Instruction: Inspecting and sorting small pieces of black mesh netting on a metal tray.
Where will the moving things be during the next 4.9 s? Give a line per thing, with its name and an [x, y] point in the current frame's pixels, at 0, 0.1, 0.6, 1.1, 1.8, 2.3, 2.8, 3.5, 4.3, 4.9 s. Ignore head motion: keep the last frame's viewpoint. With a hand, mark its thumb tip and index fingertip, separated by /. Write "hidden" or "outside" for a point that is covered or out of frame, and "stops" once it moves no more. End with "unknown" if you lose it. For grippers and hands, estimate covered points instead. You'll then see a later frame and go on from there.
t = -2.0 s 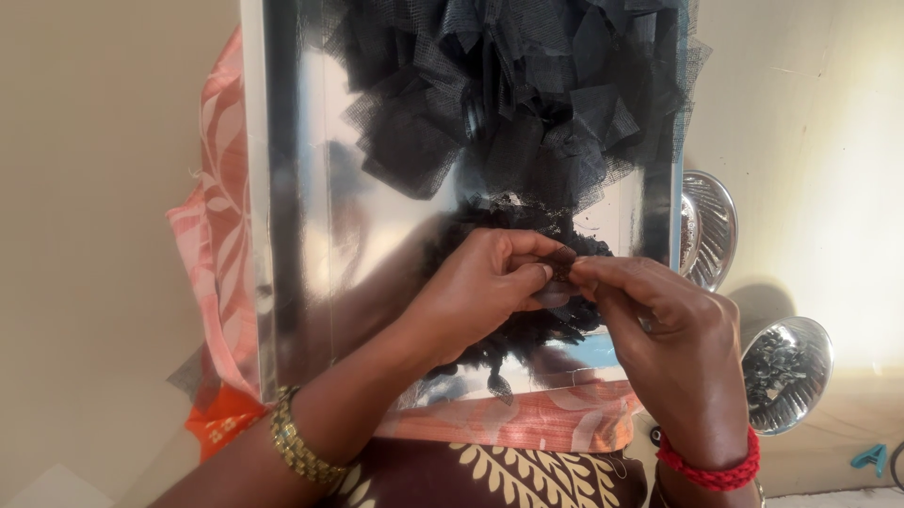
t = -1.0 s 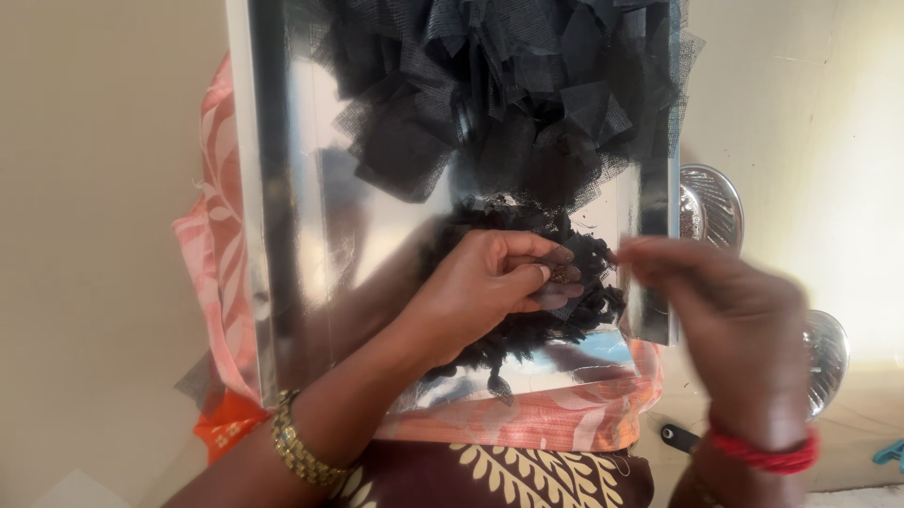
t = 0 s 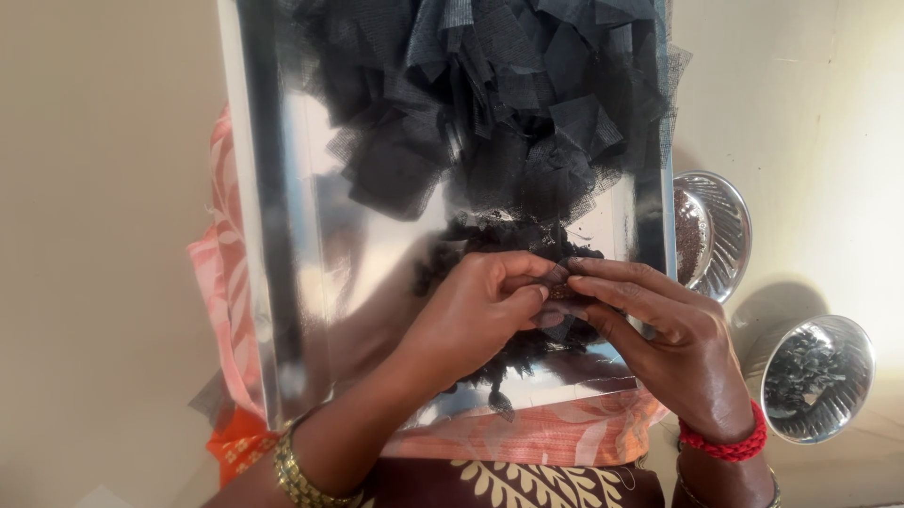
small black mesh piece: [559, 296] [559, 295] [559, 292] [555, 306] [560, 297] [562, 294] [567, 287] [575, 309] [570, 317] [560, 316]
left hand: [548, 293]/[570, 285] [547, 296]/[571, 286] [548, 291]/[569, 285] [548, 301]/[558, 286] [546, 293]/[553, 280] [548, 296]/[558, 284] [560, 303]/[575, 226] [547, 316]/[556, 300] [558, 319]/[557, 312] [548, 317]/[552, 308]
right hand: [589, 314]/[576, 275] [587, 314]/[575, 270] [587, 319]/[575, 287] [577, 338]/[569, 316] [576, 328]/[577, 309] [577, 324]/[575, 309] [579, 318]/[577, 274] [600, 313]/[594, 290] [578, 327]/[569, 297] [578, 331]/[569, 308]

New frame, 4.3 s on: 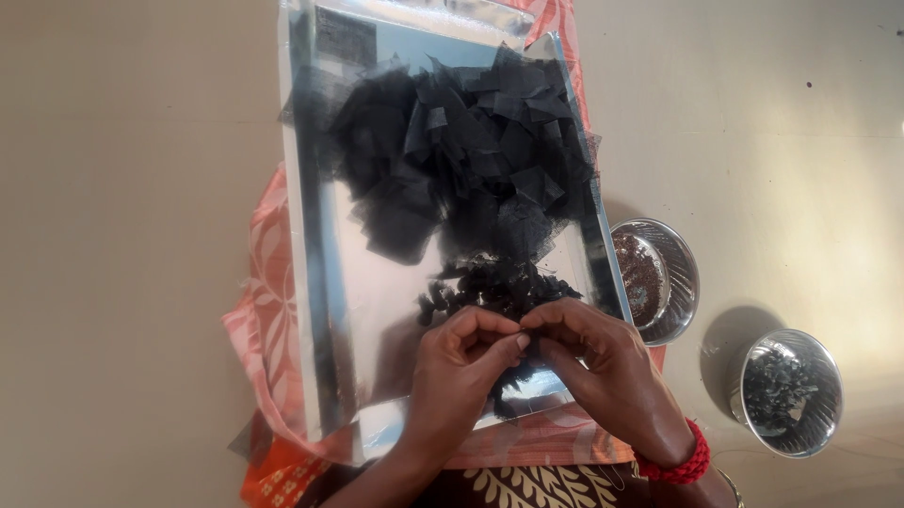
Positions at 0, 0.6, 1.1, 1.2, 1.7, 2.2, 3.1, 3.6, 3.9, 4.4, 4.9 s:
small black mesh piece: [531, 340] [522, 340] [536, 342] [536, 342] [530, 343] [544, 342] [545, 347] [524, 355] [537, 354] [531, 356] [540, 367]
left hand: [521, 343]/[520, 337] [512, 342]/[516, 335] [531, 353]/[530, 334] [528, 352]/[528, 335] [519, 349]/[521, 337] [534, 357]/[536, 352] [534, 358]/[533, 354] [520, 357]/[514, 345] [525, 368]/[513, 361] [529, 373]/[520, 360] [536, 383]/[519, 365]
right hand: [539, 348]/[528, 323] [537, 349]/[528, 331] [547, 335]/[537, 331] [546, 334]/[537, 332] [536, 362]/[526, 327] [560, 330]/[555, 337] [559, 349]/[558, 344] [538, 382]/[525, 321] [551, 366]/[543, 331] [544, 369]/[540, 308] [549, 376]/[542, 328]

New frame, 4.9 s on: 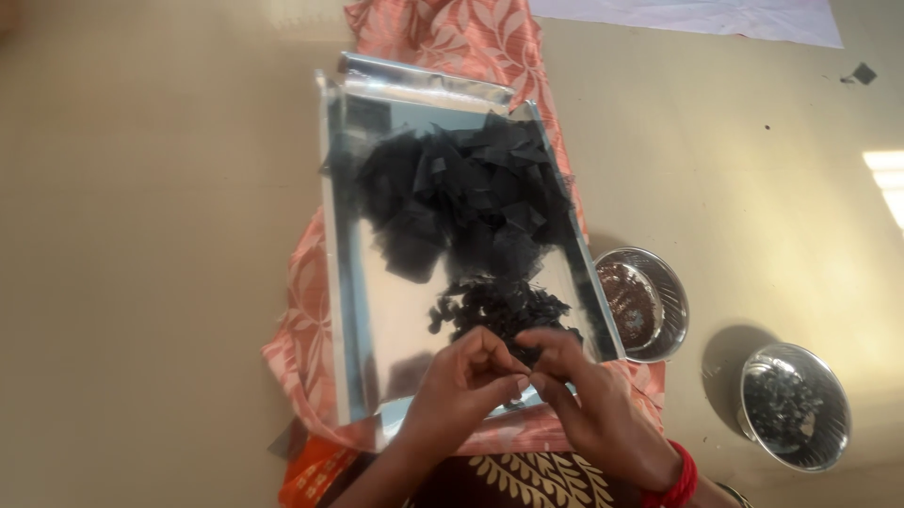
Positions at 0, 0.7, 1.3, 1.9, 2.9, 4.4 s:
left hand: [526, 385]/[509, 372] [524, 393]/[507, 380] [523, 394]/[515, 387] [477, 371]/[477, 360] [483, 335]/[487, 325] [486, 340]/[494, 339]
right hand: [538, 381]/[528, 339] [541, 430]/[514, 372] [531, 380]/[517, 362] [528, 281]/[515, 267] [524, 387]/[492, 353] [596, 318]/[591, 316]

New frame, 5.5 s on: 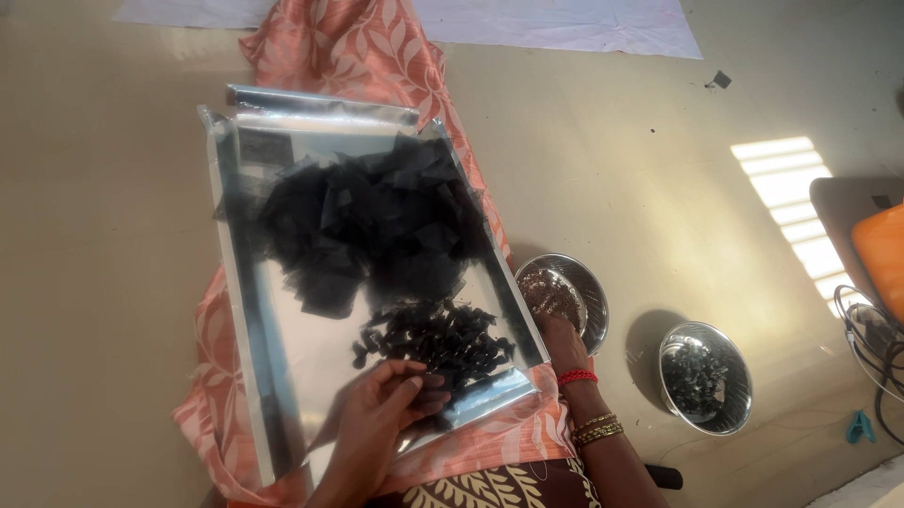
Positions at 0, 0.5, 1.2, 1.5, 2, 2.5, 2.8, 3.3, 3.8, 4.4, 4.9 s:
left hand: [414, 379]/[426, 372] [420, 378]/[430, 369] [420, 383]/[433, 372] [420, 382]/[433, 370] [423, 389]/[438, 374] [424, 392]/[439, 375] [425, 393]/[441, 377] [420, 392]/[433, 376] [418, 395]/[432, 377] [422, 397]/[438, 385] [421, 399]/[427, 391]
right hand: [534, 327]/[532, 322] [543, 328]/[544, 320] [552, 324]/[549, 318] [559, 300]/[553, 290] [441, 388]/[431, 375] [448, 396]/[434, 385] [446, 397]/[430, 380] [451, 391]/[440, 371] [446, 401]/[435, 386] [438, 407]/[429, 375] [436, 401]/[425, 385]

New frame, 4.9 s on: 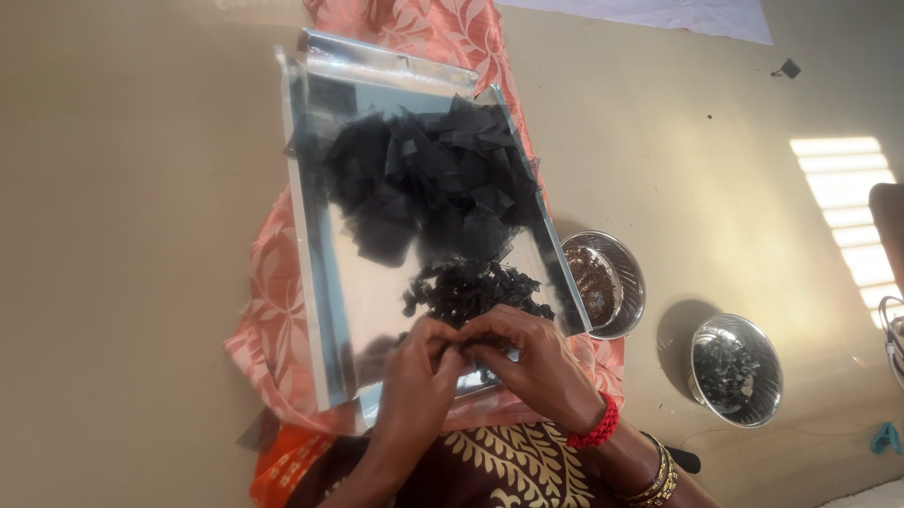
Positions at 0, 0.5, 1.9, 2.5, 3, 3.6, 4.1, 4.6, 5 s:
small black mesh piece: [462, 344] [450, 349] [443, 364] [449, 371] [447, 373] [444, 377] [464, 372] [452, 379] [466, 385]
left hand: [454, 352]/[460, 346] [418, 343]/[447, 330] [451, 369]/[449, 368] [440, 371]/[446, 366] [442, 372]/[443, 366] [435, 373]/[438, 365] [450, 379]/[455, 372] [450, 379]/[443, 364] [459, 387]/[455, 373]
right hand: [473, 353]/[463, 337] [478, 350]/[467, 343] [449, 369]/[446, 365] [458, 377]/[454, 371] [455, 379]/[447, 375] [456, 402]/[444, 381] [473, 368]/[464, 363] [466, 396]/[457, 350] [487, 397]/[463, 374]

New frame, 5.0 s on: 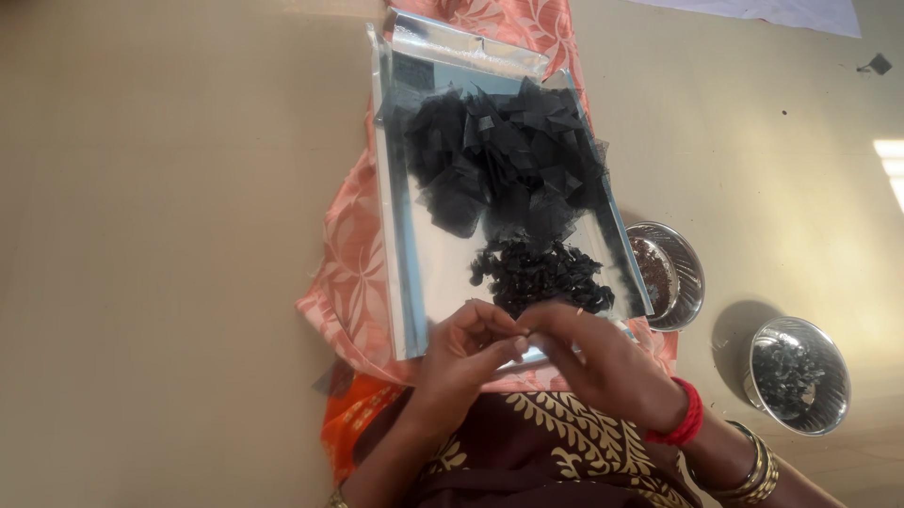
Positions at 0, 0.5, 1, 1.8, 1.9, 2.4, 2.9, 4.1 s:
left hand: [520, 339]/[515, 328] [517, 339]/[510, 325] [531, 350]/[522, 338] [527, 358]/[517, 342] [532, 361]/[522, 347] [528, 353]/[521, 346] [524, 357]/[521, 358] [504, 348]/[511, 344]
right hand: [545, 351]/[524, 328] [550, 324]/[540, 274] [545, 337]/[534, 311] [544, 355]/[519, 303] [540, 340]/[528, 309] [535, 332]/[519, 314] [534, 333]/[517, 309] [522, 234]/[517, 199]

